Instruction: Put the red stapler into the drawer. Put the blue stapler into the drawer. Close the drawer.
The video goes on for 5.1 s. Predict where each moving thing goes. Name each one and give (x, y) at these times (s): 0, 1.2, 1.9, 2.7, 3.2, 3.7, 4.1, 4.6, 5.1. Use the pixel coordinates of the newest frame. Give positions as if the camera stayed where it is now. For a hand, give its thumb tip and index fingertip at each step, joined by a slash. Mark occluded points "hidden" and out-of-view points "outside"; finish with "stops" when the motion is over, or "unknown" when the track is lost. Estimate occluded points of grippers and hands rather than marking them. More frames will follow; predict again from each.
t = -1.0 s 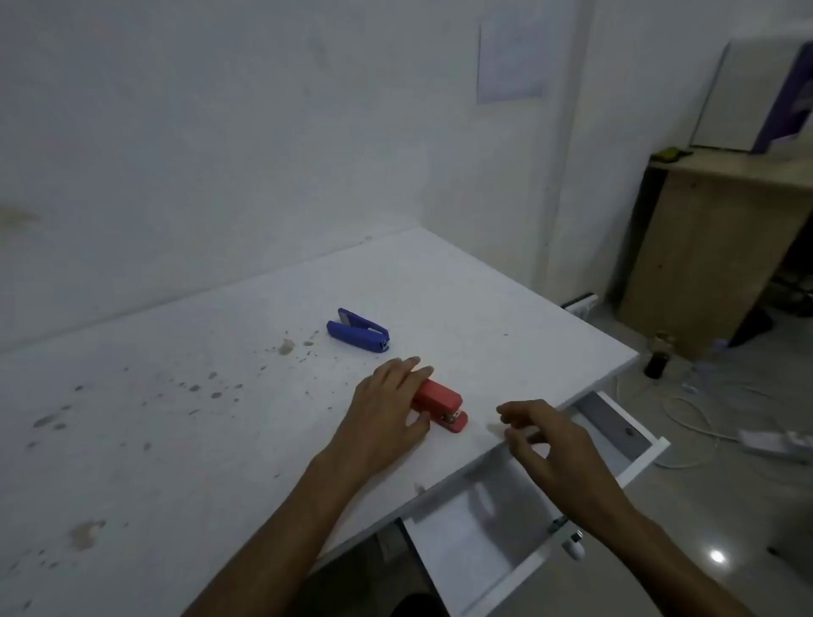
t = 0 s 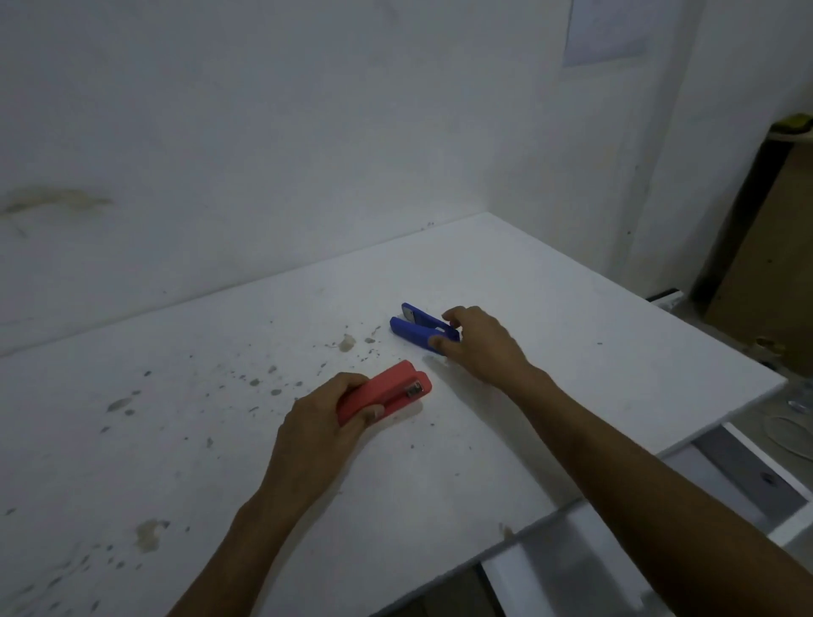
red stapler: (385, 392) outside (658, 616) (716, 611) outside stops
blue stapler: (423, 329) outside outside (794, 562) (708, 496) (692, 501) (770, 541) stops
white desk drawer: (648, 541) (648, 541) (648, 541) (648, 541) (648, 541) (648, 541) (648, 541) (641, 557) (630, 524)
left hand: (386, 406)/(368, 375) (557, 588)/(518, 506) (625, 607)/(593, 558) (672, 594)/(637, 517) (571, 462)/(546, 411) (568, 461)/(544, 409) (569, 461)/(542, 410) (570, 461)/(545, 411) (565, 456)/(545, 410)
right hand: (430, 339)/(444, 316) outside/(760, 512) (802, 613)/(774, 585) (762, 563)/(755, 530) (686, 495)/(687, 482) (674, 498)/(685, 505) outside outside/(690, 616) (669, 561)/(661, 551)

